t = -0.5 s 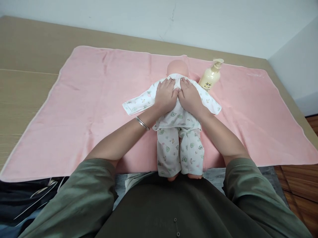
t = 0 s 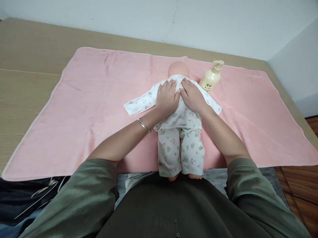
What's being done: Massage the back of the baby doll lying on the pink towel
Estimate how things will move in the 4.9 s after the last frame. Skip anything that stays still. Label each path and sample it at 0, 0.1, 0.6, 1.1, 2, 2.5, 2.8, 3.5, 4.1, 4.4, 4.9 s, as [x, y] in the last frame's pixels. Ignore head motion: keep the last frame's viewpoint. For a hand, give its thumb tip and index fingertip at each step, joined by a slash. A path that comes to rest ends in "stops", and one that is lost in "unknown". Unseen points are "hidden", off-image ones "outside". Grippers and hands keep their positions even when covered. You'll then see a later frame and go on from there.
left hand: [179, 90]/[178, 82] [178, 90]/[177, 82] [179, 92]/[176, 84] [177, 92]/[175, 84] [177, 91]/[174, 83] [178, 91]/[174, 83] [178, 91]/[174, 83] [178, 91]/[174, 83] [178, 91]/[173, 83] stops
right hand: [181, 89]/[180, 81] [181, 90]/[181, 81] [182, 89]/[184, 82] [183, 93]/[183, 94] [182, 93]/[185, 93] [181, 92]/[185, 88] [181, 92]/[185, 87] [181, 93]/[185, 86] [179, 91]/[183, 85] stops

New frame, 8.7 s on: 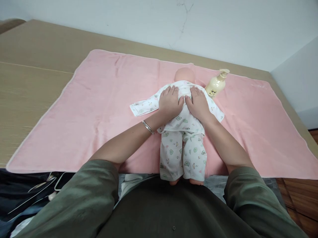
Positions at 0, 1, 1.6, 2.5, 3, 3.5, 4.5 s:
right hand: [186, 96]/[189, 88] [187, 98]/[190, 97] [187, 98]/[188, 98] [187, 97]/[188, 96] [187, 96]/[189, 92] [186, 94]/[189, 93] [187, 97]/[189, 97]

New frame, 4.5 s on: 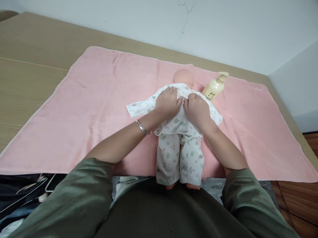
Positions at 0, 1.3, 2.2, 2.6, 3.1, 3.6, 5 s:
right hand: [186, 99]/[187, 99] [186, 97]/[188, 96] [186, 97]/[188, 90] [186, 97]/[189, 90] [186, 100]/[190, 102] [185, 100]/[188, 93] [186, 98]/[188, 98]

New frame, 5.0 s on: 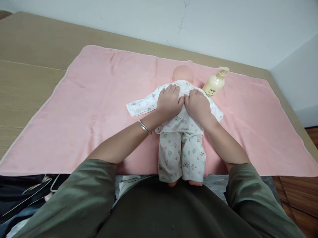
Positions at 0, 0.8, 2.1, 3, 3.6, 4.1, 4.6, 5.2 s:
left hand: [182, 96]/[180, 88] [182, 95]/[180, 87] [181, 97]/[178, 88] [182, 98]/[176, 88] [181, 97]/[178, 89] [179, 93]/[179, 87] [182, 96]/[181, 93] [181, 98]/[181, 99]

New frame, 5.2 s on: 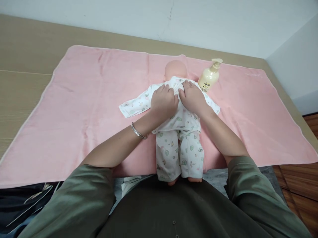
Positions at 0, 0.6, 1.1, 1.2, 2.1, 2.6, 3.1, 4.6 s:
left hand: [175, 95]/[175, 96] [175, 95]/[173, 94] [174, 91]/[173, 87] [176, 90]/[173, 85] [177, 92]/[173, 88] [177, 94]/[175, 88] stops
right hand: [180, 89]/[181, 85] [180, 88]/[181, 86] [179, 93]/[179, 92] [180, 92]/[180, 88] [179, 92]/[179, 94] [179, 91]/[179, 85] [182, 91]/[179, 90] [182, 92]/[177, 79]

